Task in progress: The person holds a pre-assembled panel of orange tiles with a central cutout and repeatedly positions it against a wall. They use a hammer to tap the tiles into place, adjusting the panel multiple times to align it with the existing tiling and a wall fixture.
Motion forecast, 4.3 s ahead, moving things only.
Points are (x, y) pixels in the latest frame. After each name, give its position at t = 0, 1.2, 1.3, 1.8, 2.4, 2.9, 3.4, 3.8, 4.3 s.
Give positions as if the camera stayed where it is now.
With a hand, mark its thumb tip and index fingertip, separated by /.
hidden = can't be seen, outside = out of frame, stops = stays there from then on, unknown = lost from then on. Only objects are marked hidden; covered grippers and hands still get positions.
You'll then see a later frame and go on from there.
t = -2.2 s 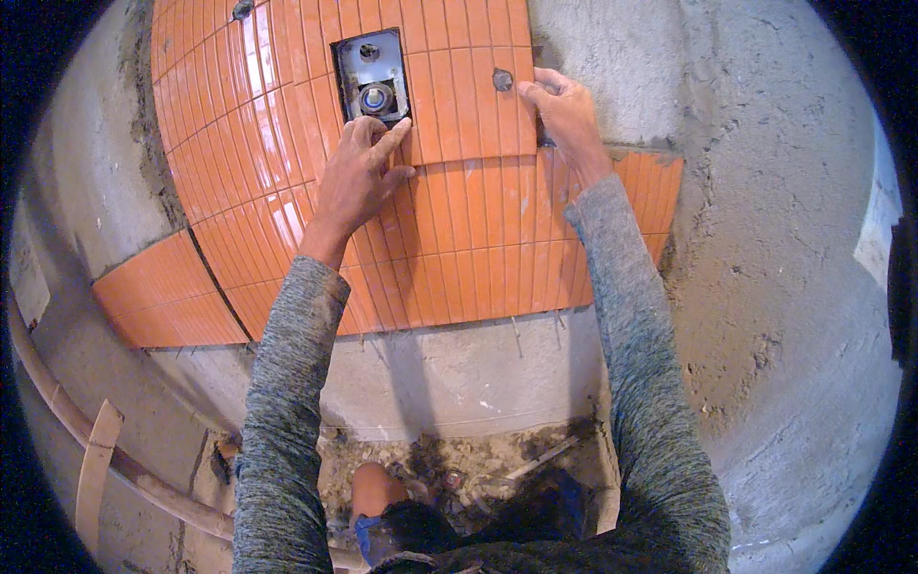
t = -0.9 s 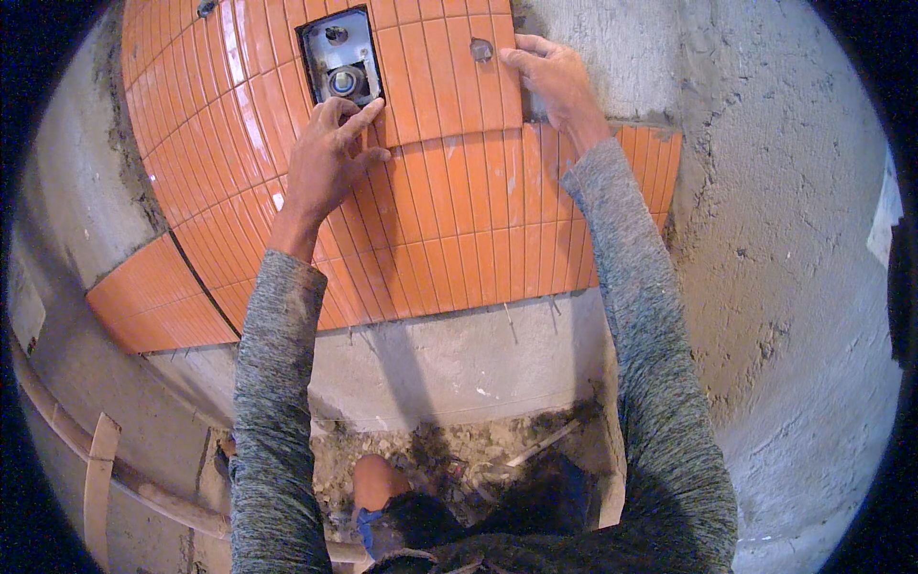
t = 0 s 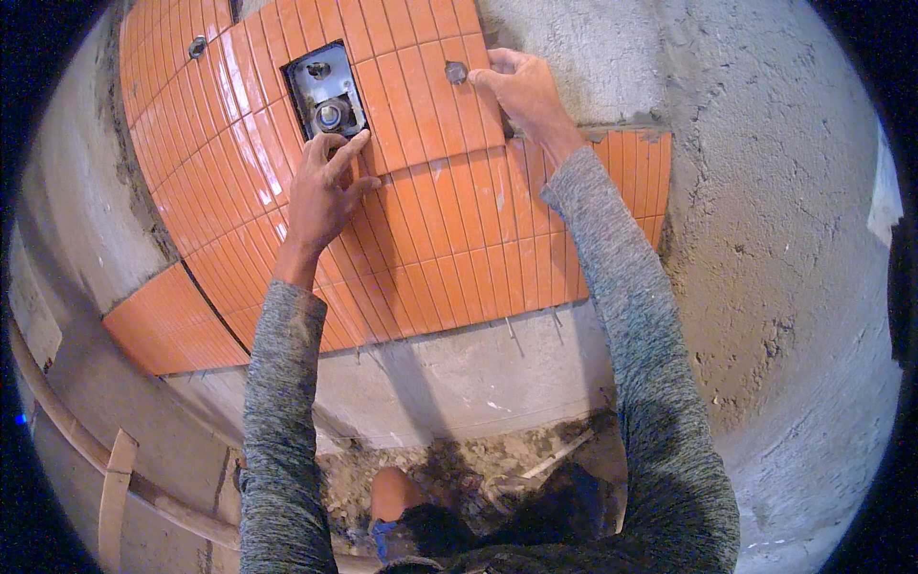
orange ribbed tile panel with cutouts: (370, 55) (355, 240) (345, 304) (423, 462) (448, 524) stops
left hand: (373, 183)/(367, 130) (370, 281)/(393, 267) (360, 339)/(388, 321) (429, 523)/(430, 490) (435, 553)/(446, 538) (446, 555)/(464, 551) (462, 539)/(483, 536) stops
right hand: (472, 75)/(473, 63) (497, 245)/(492, 228) (481, 304)/(473, 283) (504, 479)/(503, 469) (572, 541)/(575, 530) (578, 543)/(580, 539) outside/(528, 563) outside/(529, 560) outside/(539, 563)

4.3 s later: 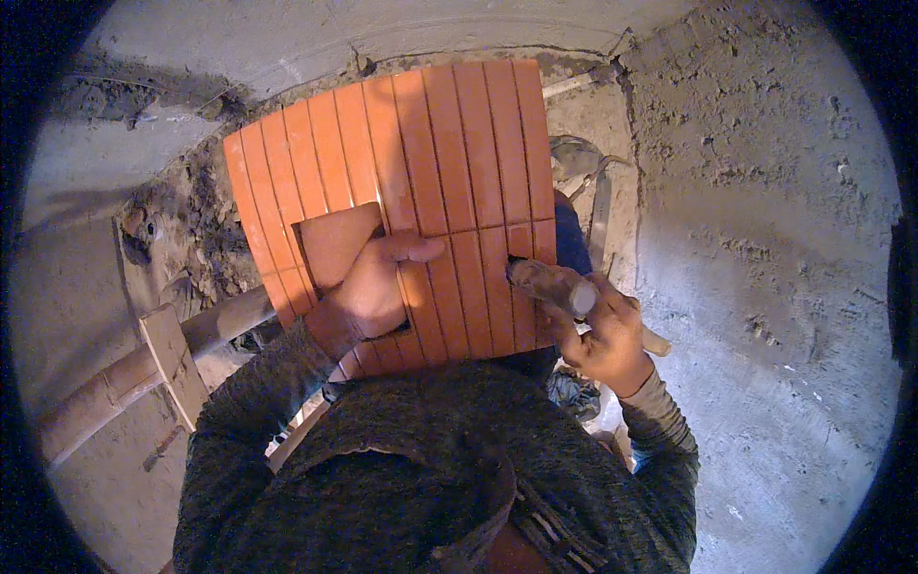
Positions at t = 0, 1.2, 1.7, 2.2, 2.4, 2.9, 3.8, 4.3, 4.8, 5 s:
wooden-handled hammer: (565, 290) (571, 307) (562, 293) (560, 291) (577, 302) (570, 297) (567, 300) (560, 293) (575, 310) (570, 301)
left hand: (434, 240)/(468, 227) (438, 242)/(463, 242) (439, 255)/(463, 243) (439, 243)/(466, 235) (432, 260)/(456, 244) (430, 248)/(457, 242) (434, 256)/(457, 249) (441, 246)/(445, 251) (433, 259)/(461, 249) (433, 254)/(470, 247)

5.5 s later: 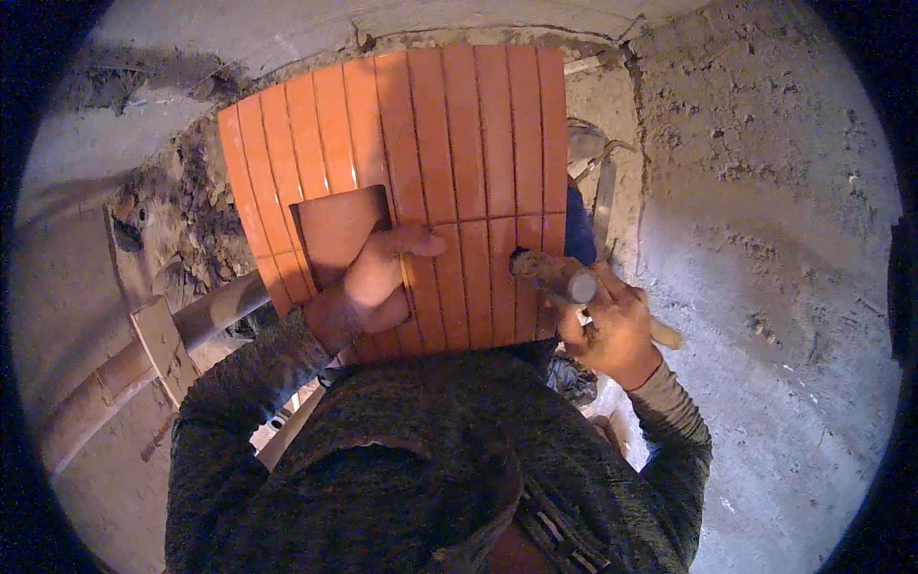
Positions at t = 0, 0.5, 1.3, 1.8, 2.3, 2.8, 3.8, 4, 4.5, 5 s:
orange ribbed tile panel with cutouts: (409, 197) (409, 194) (410, 198) (407, 196) (405, 194) (404, 195) (401, 198) (412, 190) (384, 62) hidden
wooden-handled hammer: (565, 280) (574, 298) (566, 290) (559, 282) (605, 280) (566, 285) (621, 197) hidden hidden hidden
left hand: (437, 242)/(472, 230) (434, 246)/(469, 231) (434, 247)/(470, 232) (435, 240)/(465, 229) (435, 241)/(469, 226) (434, 237)/(472, 225) (446, 255)/(476, 232) (442, 258)/(455, 235) (458, 156)/(455, 100) unknown
right hand: (560, 317)/(566, 277) (561, 321)/(559, 278) (564, 312)/(560, 266) (560, 311)/(555, 265) (584, 298)/(578, 275) (559, 318)/(564, 272) (601, 213)/(603, 212) (570, 228)/(575, 227) (565, 150)/(553, 121) unknown

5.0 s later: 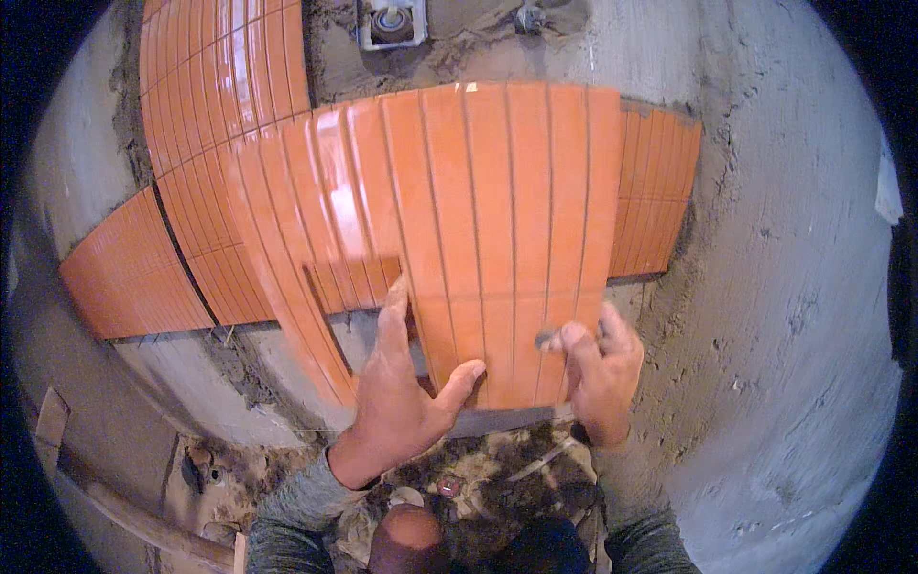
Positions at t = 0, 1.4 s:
orange ribbed tile panel with cutouts: (438, 244) outside
left hand: (478, 360)/(410, 282) (443, 129)/(447, 44)
right hand: (568, 324)/(563, 317) (550, 14)/(546, 12)

